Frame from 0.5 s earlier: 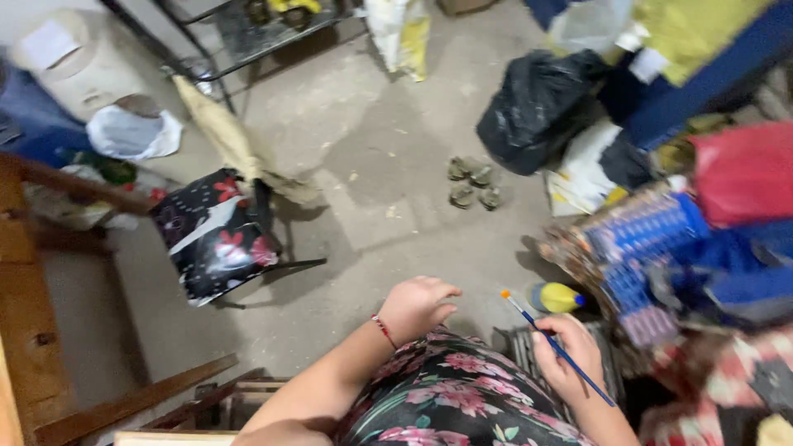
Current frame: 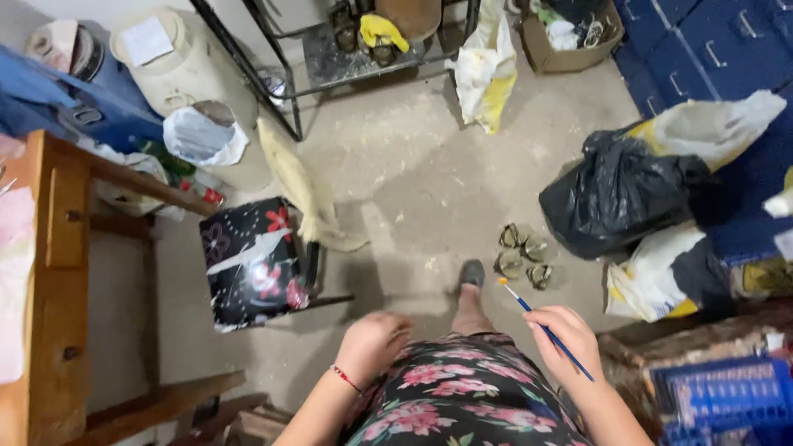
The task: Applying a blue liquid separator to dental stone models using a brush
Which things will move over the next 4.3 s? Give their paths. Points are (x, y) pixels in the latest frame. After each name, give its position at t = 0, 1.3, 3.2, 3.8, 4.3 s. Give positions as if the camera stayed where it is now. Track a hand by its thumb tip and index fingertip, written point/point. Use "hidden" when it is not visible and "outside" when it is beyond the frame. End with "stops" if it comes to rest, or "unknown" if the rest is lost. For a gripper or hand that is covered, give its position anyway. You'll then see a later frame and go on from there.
blue-handled paintbrush: (546, 330) outside hidden (289, 89) (267, 171)
beige cloth rag: (301, 195) (301, 195) (301, 195) (308, 183) (320, 207)
left hand: (410, 334)/(407, 327) outside (321, 25)/(306, 27) (340, 223)/(339, 232) (337, 225)/(334, 225)
right hand: (533, 322)/(525, 319) outside unknown

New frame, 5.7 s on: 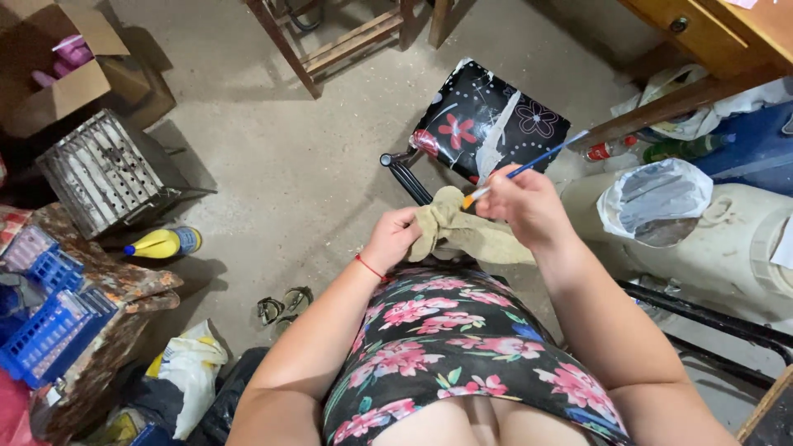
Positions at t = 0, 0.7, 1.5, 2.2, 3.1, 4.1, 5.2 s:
blue-handled paintbrush: (523, 168) (508, 187) (486, 151) (77, 76) outside outside hidden
beige cloth rag: (463, 232) (469, 238) (463, 212) stops
left hand: (427, 220)/(434, 222) (452, 233)/(448, 240) (389, 211)/(397, 178) (67, 239)/(64, 222) outside outside outside
right hand: (488, 181)/(486, 183) (470, 207)/(469, 208) (471, 156)/(464, 151) (100, 83)/(91, 61) outside outside outside

